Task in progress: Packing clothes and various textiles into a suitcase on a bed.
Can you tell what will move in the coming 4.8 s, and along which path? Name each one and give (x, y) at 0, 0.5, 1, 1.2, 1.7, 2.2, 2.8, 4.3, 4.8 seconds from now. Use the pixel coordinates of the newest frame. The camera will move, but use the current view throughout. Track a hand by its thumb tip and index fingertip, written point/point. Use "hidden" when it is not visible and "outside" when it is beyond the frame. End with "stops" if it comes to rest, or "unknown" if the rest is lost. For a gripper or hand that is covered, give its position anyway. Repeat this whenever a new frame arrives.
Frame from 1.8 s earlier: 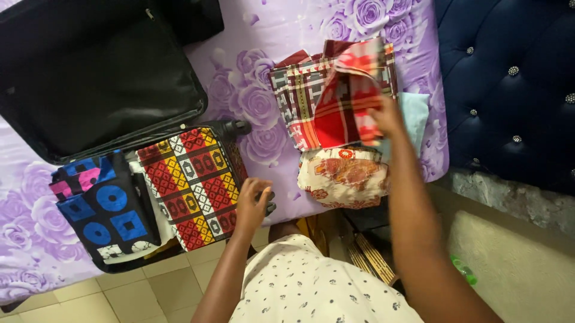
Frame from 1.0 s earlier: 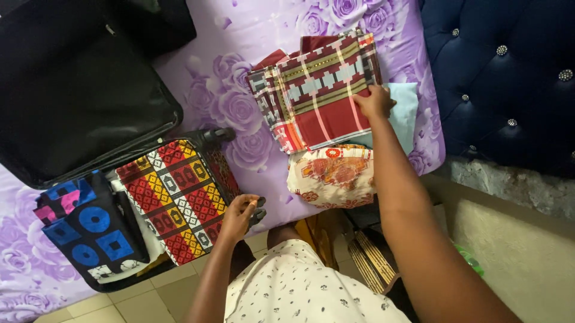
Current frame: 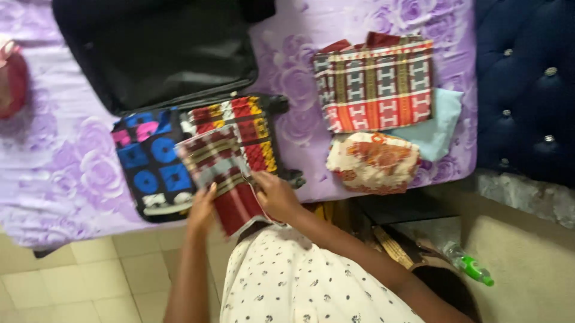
maroon folded cloth with olive and white bands: (223, 179) (230, 183) (252, 150) (253, 151) (241, 155) stops
red and grey H-patterned cloth: (377, 88) (377, 88) (377, 88) (377, 88) (377, 88) (377, 88) (377, 88) (363, 76) (352, 84)
left hand: (213, 186)/(216, 186) (221, 183)/(227, 178) (232, 139)/(229, 134) (237, 147)/(224, 132) (221, 153)/(209, 133) (255, 141)/(260, 115) (255, 136)/(257, 110) (348, 123)/(340, 119) (346, 103)/(344, 107)
right hand: (255, 192)/(251, 169) (232, 196)/(237, 174) (262, 143)/(271, 135) (266, 139)/(280, 124) (263, 144)/(266, 122) (232, 179)/(246, 149) (235, 179)/(246, 150) (381, 105)/(378, 101) (387, 95)/(404, 91)

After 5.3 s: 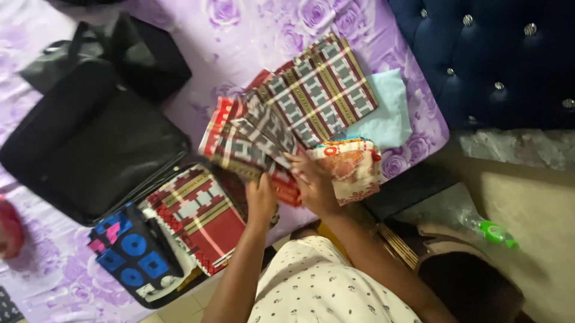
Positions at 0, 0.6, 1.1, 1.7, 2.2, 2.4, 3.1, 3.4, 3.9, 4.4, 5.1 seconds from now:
red and grey H-patterned cloth: (252, 148) (215, 244) (177, 308) (203, 293) (161, 289) (168, 276) (217, 218) (240, 184) (255, 117) (266, 111) (259, 122)
grey and brown H-patterned cloth: (319, 90) (319, 90) (319, 90) (319, 90) (319, 90) (319, 90) (319, 90) (319, 90) (307, 83) (316, 83) (272, 90)
left hand: (264, 174)/(271, 174) (215, 276)/(225, 248) outside outside/(143, 318) (128, 316)/(136, 298) (147, 303)/(153, 284) (200, 244)/(199, 227) (224, 201)/(225, 189) (244, 119)/(245, 117) (255, 116)/(254, 112) (254, 124)/(249, 123)
right hand: (295, 169)/(297, 167) (224, 318)/(210, 294) outside/(217, 280) outside/(237, 301) (159, 318)/(177, 272) (167, 307)/(180, 261) (290, 185)/(290, 180) (333, 126)/(333, 126) (331, 91)/(349, 76) (326, 91)/(345, 70) (271, 112)/(273, 103)

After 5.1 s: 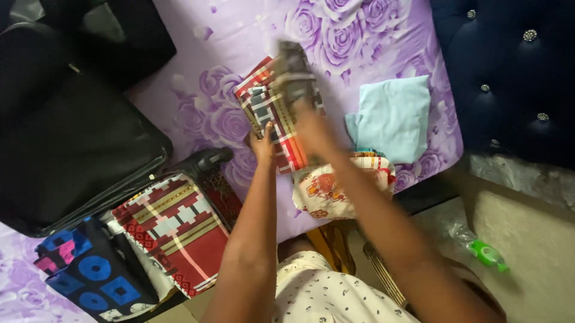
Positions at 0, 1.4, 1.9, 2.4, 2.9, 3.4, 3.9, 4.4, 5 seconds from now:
red and grey H-patterned cloth: (272, 117) (138, 243) hidden hidden hidden hidden hidden hidden hidden
grey and brown H-patterned cloth: (299, 90) (196, 236) (200, 224) stops
left hand: (269, 123)/(261, 119) (160, 258)/(159, 243) (221, 260)/(193, 241) (233, 255)/(210, 231) (235, 267)/(210, 241) (250, 256)/(231, 232) (243, 253)/(229, 231) (238, 260)/(223, 240) (217, 278)/(212, 252)
right hand: (299, 120)/(301, 109) (199, 241)/(208, 208) (145, 229)/(134, 202) (148, 232)/(139, 205) (162, 203)/(162, 194) (260, 255)/(252, 240) (246, 264)/(246, 241) (243, 268)/(241, 261) (224, 255)/(235, 248)

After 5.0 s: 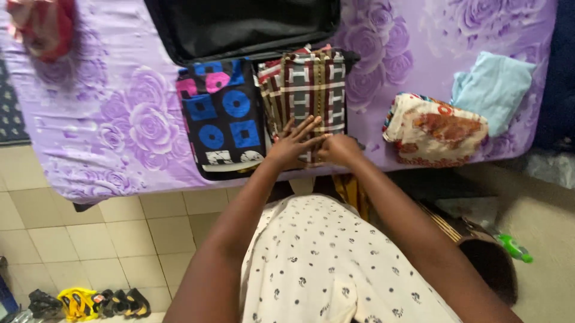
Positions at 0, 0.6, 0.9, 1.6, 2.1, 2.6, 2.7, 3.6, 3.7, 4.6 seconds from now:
cream cloth with orange floral print: (436, 131) (436, 131) (436, 131) (436, 131) (436, 131) (432, 143) (440, 138) (454, 50) stops
yellow and orange plaid cloth: hidden hidden hidden hidden hidden hidden hidden (443, 139) (443, 139) (440, 163)
teal, red and orange striped cloth: hidden hidden hidden hidden hidden (515, 94) (515, 94) (515, 94) (515, 94) (434, 142)
left hand: (311, 164)/(328, 133) (311, 106)/(307, 76) (312, 107)/(301, 75) (312, 105)/(304, 76) (319, 109)/(314, 82) (356, 148)/(353, 121) (359, 146)/(354, 120) (357, 148)/(350, 121) (356, 147)/(349, 121) (349, 148)/(342, 121)
right hand: (318, 151)/(327, 150) (307, 91)/(315, 61) (306, 83)/(307, 61) (302, 151)/(316, 121) (369, 153)/(383, 114) (443, 149)/(437, 135) (449, 139)/(434, 126) (443, 123)/(461, 96) (444, 139)/(456, 112) (426, 158)/(410, 140)

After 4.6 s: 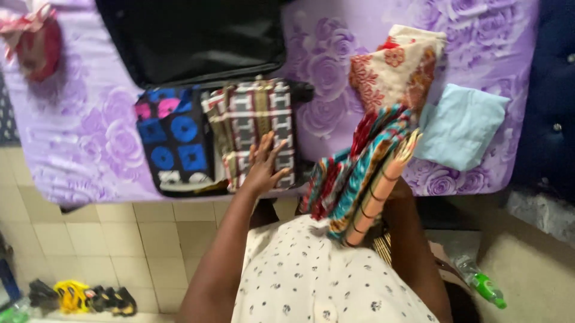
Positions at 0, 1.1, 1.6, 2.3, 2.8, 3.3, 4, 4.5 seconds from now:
yellow and orange plaid cloth: (382, 190) (185, 157) (178, 157) (192, 147) stops
teal, red and orange striped cloth: (355, 170) (158, 144) (167, 141) (140, 93) stops
left hand: (289, 169)/(283, 141) (169, 170)/(174, 153) (199, 162)/(171, 138) (194, 145)/(183, 124) (189, 143)/(185, 126) (191, 110)/(187, 95) (218, 108)/(215, 99) (212, 102)/(216, 92)
right hand: (369, 184)/(360, 163) (206, 146)/(236, 139) (207, 146)/(226, 127) (189, 151)/(187, 127) (183, 154)/(182, 129) (182, 154)/(188, 125) (187, 152)/(198, 122) (184, 151)/(191, 125)

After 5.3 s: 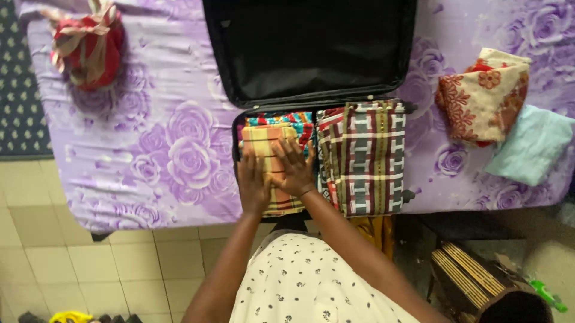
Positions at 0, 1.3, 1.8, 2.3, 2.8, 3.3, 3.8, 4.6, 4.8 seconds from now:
yellow and orange plaid cloth: (272, 169) (272, 169) (272, 169) (281, 178) (306, 185) (300, 218) (322, 215) (319, 169) (323, 167)
left hand: (270, 172)/(257, 150) (293, 214)/(278, 178) (291, 201)/(310, 179) (261, 185)/(243, 170) (280, 193)/(256, 180) (279, 203)/(300, 185) (308, 216)/(315, 198) (306, 199)/(301, 171) (305, 199)/(300, 171)
right hand: (267, 174)/(274, 145) (356, 205)/(356, 191) (344, 228)/(343, 216) (303, 203)/(311, 189) (323, 202)/(332, 171) (313, 234)/(304, 208) (345, 211)/(341, 193) (314, 180)/(332, 161) (316, 173)/(334, 158)

